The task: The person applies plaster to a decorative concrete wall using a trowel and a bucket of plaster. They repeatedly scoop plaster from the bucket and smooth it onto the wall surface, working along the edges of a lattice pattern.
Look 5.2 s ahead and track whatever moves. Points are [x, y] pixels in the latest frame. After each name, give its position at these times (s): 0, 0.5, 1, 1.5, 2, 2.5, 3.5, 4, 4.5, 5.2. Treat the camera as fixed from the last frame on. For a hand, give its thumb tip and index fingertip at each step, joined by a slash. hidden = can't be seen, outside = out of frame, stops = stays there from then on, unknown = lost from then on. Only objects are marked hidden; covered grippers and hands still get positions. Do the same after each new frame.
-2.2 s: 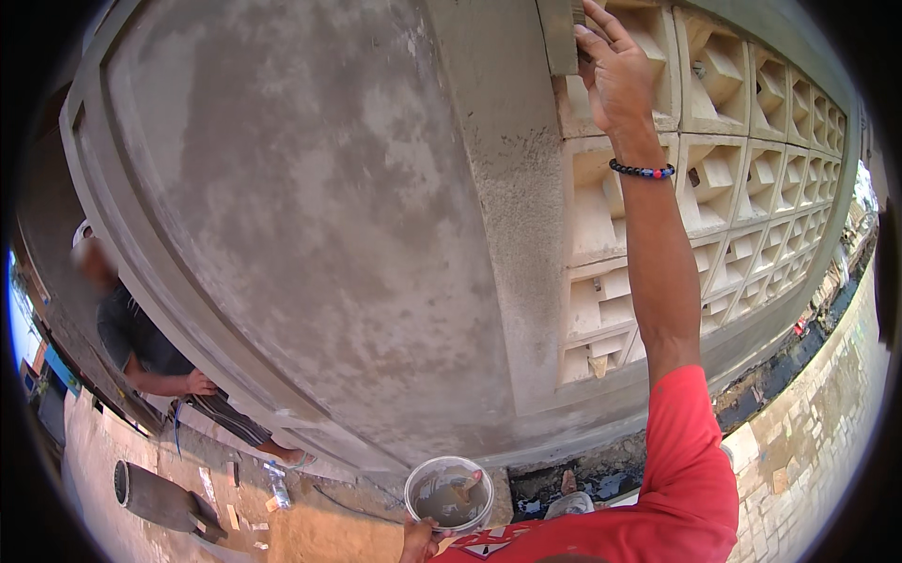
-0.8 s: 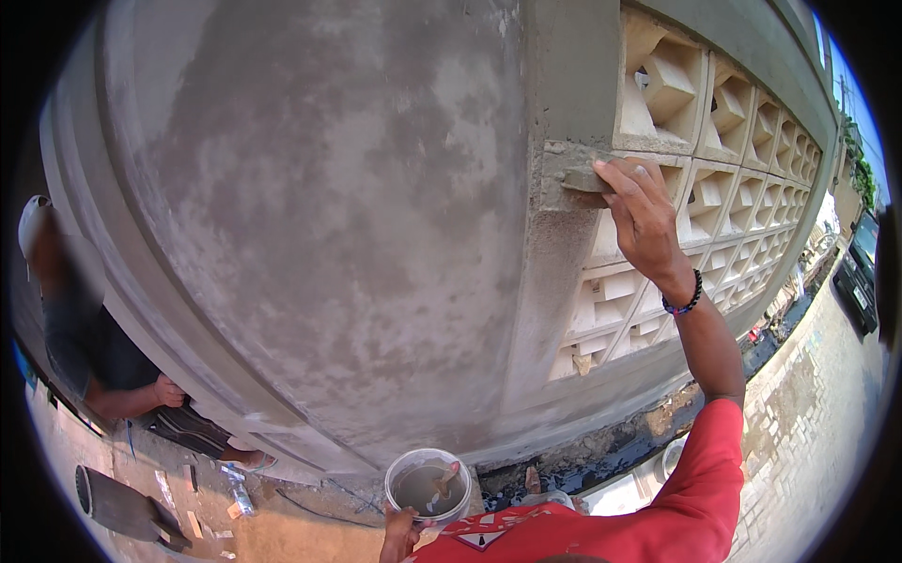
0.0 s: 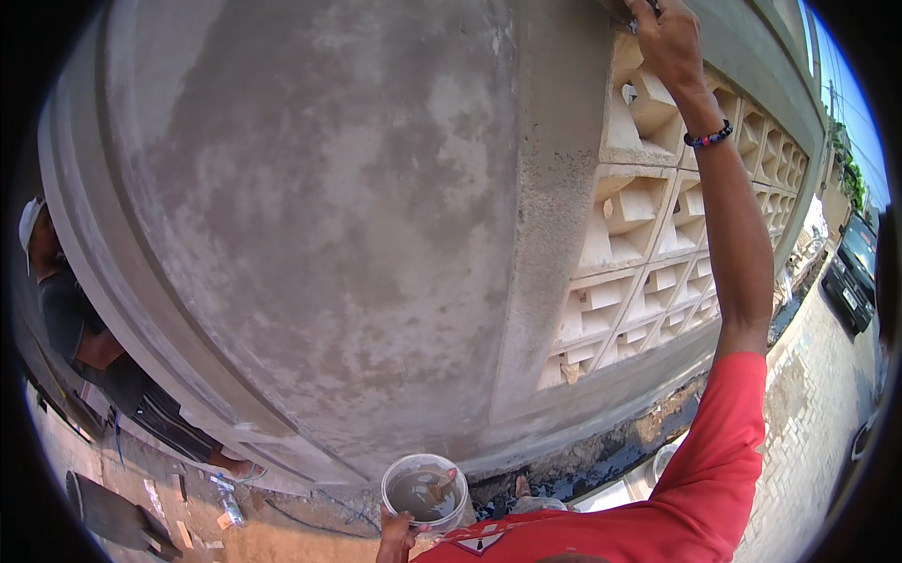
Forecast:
rectangular plastering trowel: [620, 10] [576, 181] [543, 213] [583, 29] outside outside outside [590, 213] [535, 9] [572, 14]
small white plaster bucket: [424, 493] [432, 495] [443, 490] [462, 487] [460, 497] [454, 498] [440, 503] [445, 504] [449, 505] [435, 508]
left hand: [409, 515]/[395, 495] [415, 518]/[403, 498] [424, 509]/[414, 490] [437, 503]/[431, 477] [437, 508]/[432, 483] [430, 512]/[426, 487] [417, 516]/[412, 491] [422, 516]/[416, 492] [425, 519]/[419, 496] [415, 522]/[406, 496]
right hand: [633, 5]/outside [608, 187]/[591, 156] [575, 225]/[561, 195] [633, 43]/[591, 2] outside outside outside [603, 228]/[613, 177] [566, 8]/outside [579, 29]/outside

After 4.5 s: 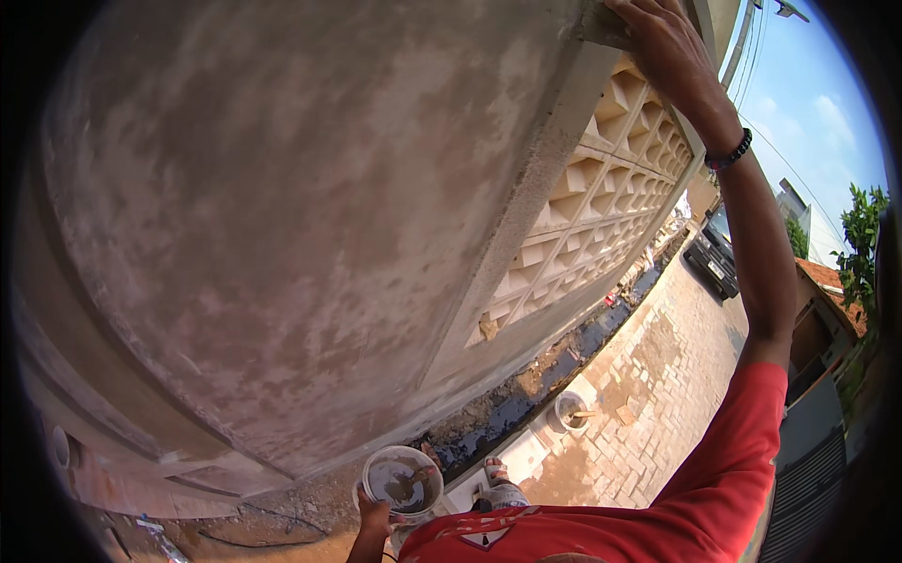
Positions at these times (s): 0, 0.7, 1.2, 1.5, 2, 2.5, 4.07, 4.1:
rectangular plastering trowel: [606, 24] [610, 32] [608, 91] [561, 124] [586, 79] [607, 41] [656, 13] [654, 8]
small white plaster bucket: [402, 483] [391, 489] [386, 490] [387, 485] [379, 476] [378, 495] stops
left hand: [386, 504]/[368, 482] [378, 509]/[357, 486] [375, 511]/[353, 491] [374, 505]/[355, 486] [367, 499]/[349, 479] [371, 519]/[350, 502] [363, 515]/[344, 494] [363, 515]/[344, 494]
right hand: [630, 36]/outside [615, 47]/[633, 21] [611, 105]/[635, 80] [563, 138]/[588, 106] [670, 3]/outside [623, 33]/[628, 10] outside outside

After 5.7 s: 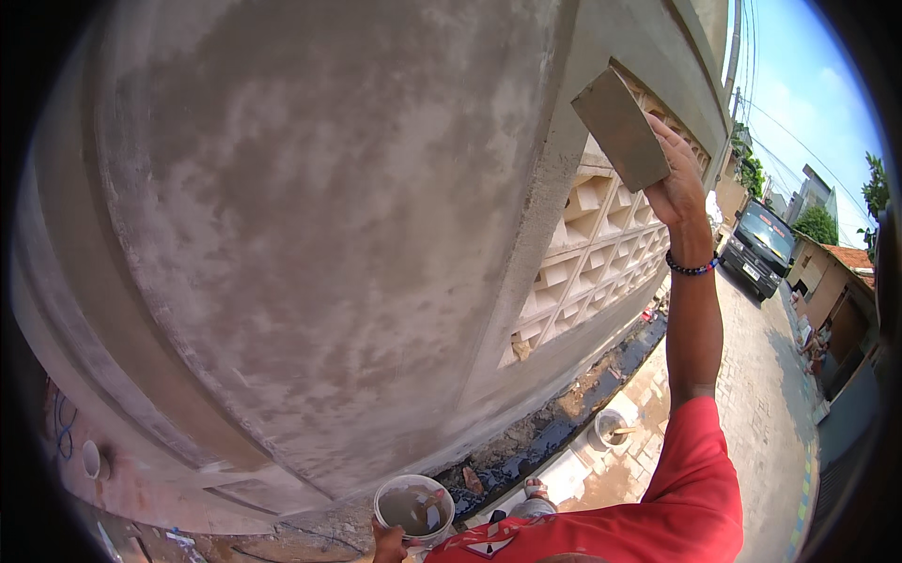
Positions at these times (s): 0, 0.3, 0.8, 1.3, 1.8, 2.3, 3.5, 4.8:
rectangular plastering trowel: [620, 128] [626, 90] [589, 74] [582, 110] [576, 148] [595, 59] [431, 488] outside
small white plaster bucket: [414, 510] hidden hidden hidden [431, 512] [427, 513] [449, 480] [438, 495]
right hand: [643, 129]/[624, 109] [633, 98]/[629, 72] [610, 87]/[604, 65] [599, 120]/[600, 96] [589, 155]/[596, 132] [609, 52]/[606, 29] [436, 491]/[427, 485] outside

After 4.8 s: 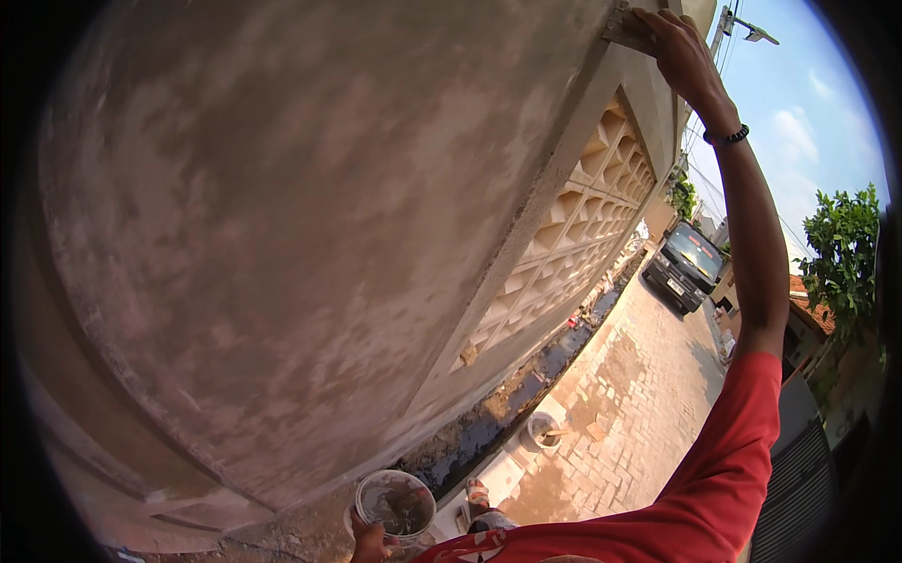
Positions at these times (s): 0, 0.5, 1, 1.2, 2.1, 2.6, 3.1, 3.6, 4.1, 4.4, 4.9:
rectangular plastering trowel: [631, 28] [561, 179] [636, 63] [590, 100] [598, 152] [578, 188] [582, 101] [613, 103] [640, 106] [612, 46] [628, 40]
small white plaster bucket: [393, 505] [380, 508] [379, 519] [384, 519] [378, 520] [377, 510] [385, 509] [376, 496] [391, 496] [400, 483] [405, 486]
left hand: [380, 525]/[361, 504] [367, 526]/[347, 505] [368, 533]/[347, 513] [372, 536]/[351, 517] [369, 543]/[344, 524] [370, 537]/[347, 518] [378, 532]/[356, 514] [374, 531]/[356, 515] [387, 516]/[366, 502] [397, 508]/[377, 493] [401, 508]/[382, 493]
right hand: [658, 36]/[634, 16] [587, 193]/[565, 163] [638, 75]/[658, 47] [597, 120]/[615, 88] [600, 174]/[621, 148] [586, 201]/[604, 172] [594, 121]/[600, 94] [637, 88]/[645, 68] [645, 121]/[658, 104] [619, 68]/[624, 48] [631, 57]/[635, 36]

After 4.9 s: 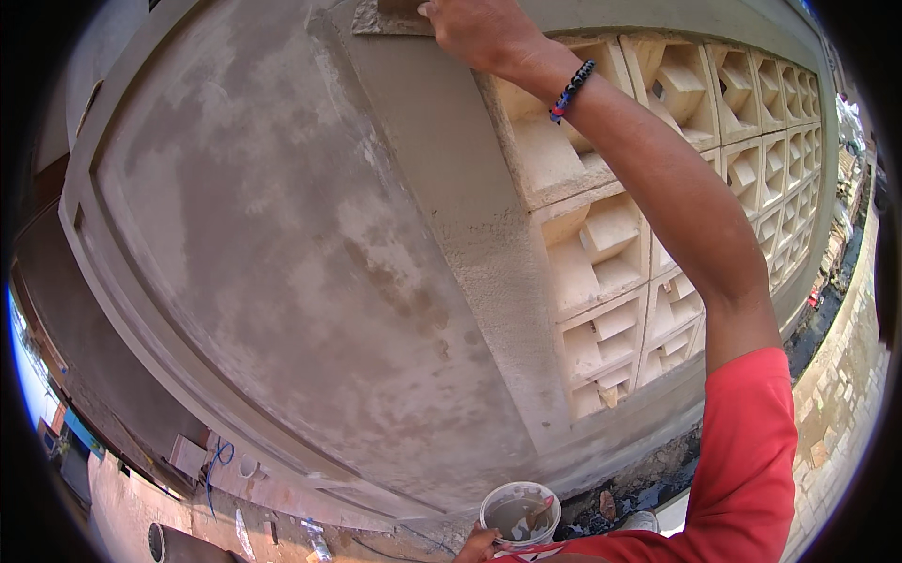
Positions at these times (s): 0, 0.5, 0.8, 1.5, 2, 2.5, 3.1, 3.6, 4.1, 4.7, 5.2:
rectangular plastering trowel: [396, 14] [632, 7] [401, 96] [553, 1] [423, 28] [455, 190] [584, 202] [660, 4] [688, 1] outside outside
small white plaster bucket: [519, 517] [513, 516] [512, 515] [508, 517] [508, 518] [507, 522] [507, 525] [521, 505] [530, 495] [526, 500] [513, 508]
left hand: [499, 534]/[497, 517] [492, 536]/[489, 518] [490, 539]/[487, 521] [488, 539]/[485, 521] [490, 538]/[486, 520] [487, 538]/[481, 520] [490, 534]/[485, 517] [508, 523]/[503, 506] [513, 516]/[508, 499] [507, 516]/[502, 499] [494, 524]/[493, 507]
right hand: [430, 15]/outside outside [453, 79]/[438, 45] [556, 10]/outside [417, 17]/outside [501, 192]/[460, 175] [613, 216]/[606, 179] [668, 1]/outside outside outside outside

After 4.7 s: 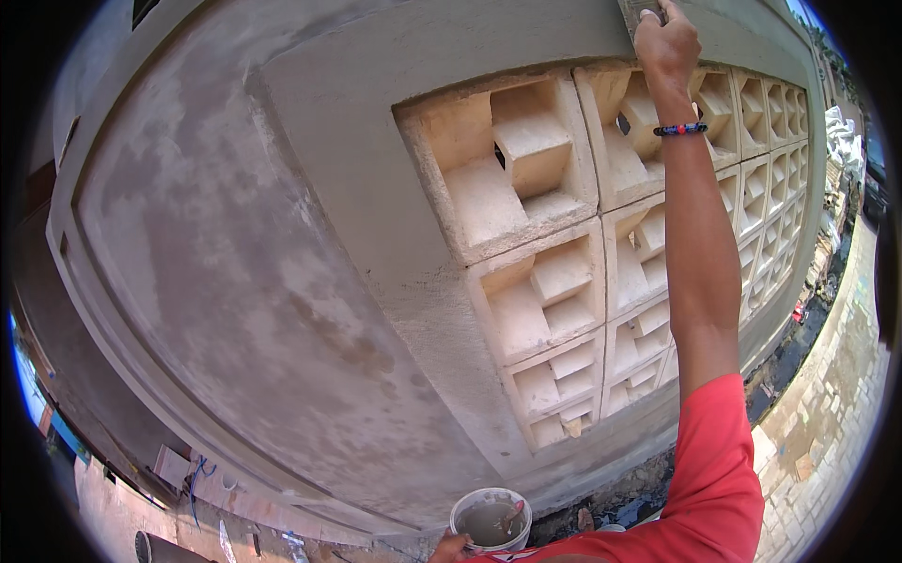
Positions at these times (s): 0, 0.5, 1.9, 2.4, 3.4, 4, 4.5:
rectangular plastering trowel: [638, 17] [560, 23] [430, 326] [430, 296] outside outside outside
small white plaster bucket: [490, 522] [479, 529] [475, 537] [471, 552] outside [444, 551] [418, 552]
left hand: [471, 538]/[468, 521] [460, 544]/[460, 528] [455, 553]/[451, 536] outside/[446, 546] outside/[437, 554] [424, 555]/[423, 544] [400, 556]/[404, 552]
right hand: [646, 10]/outside [558, 24]/[564, 1] [465, 311]/[421, 310] [470, 310]/[434, 294] outside outside outside

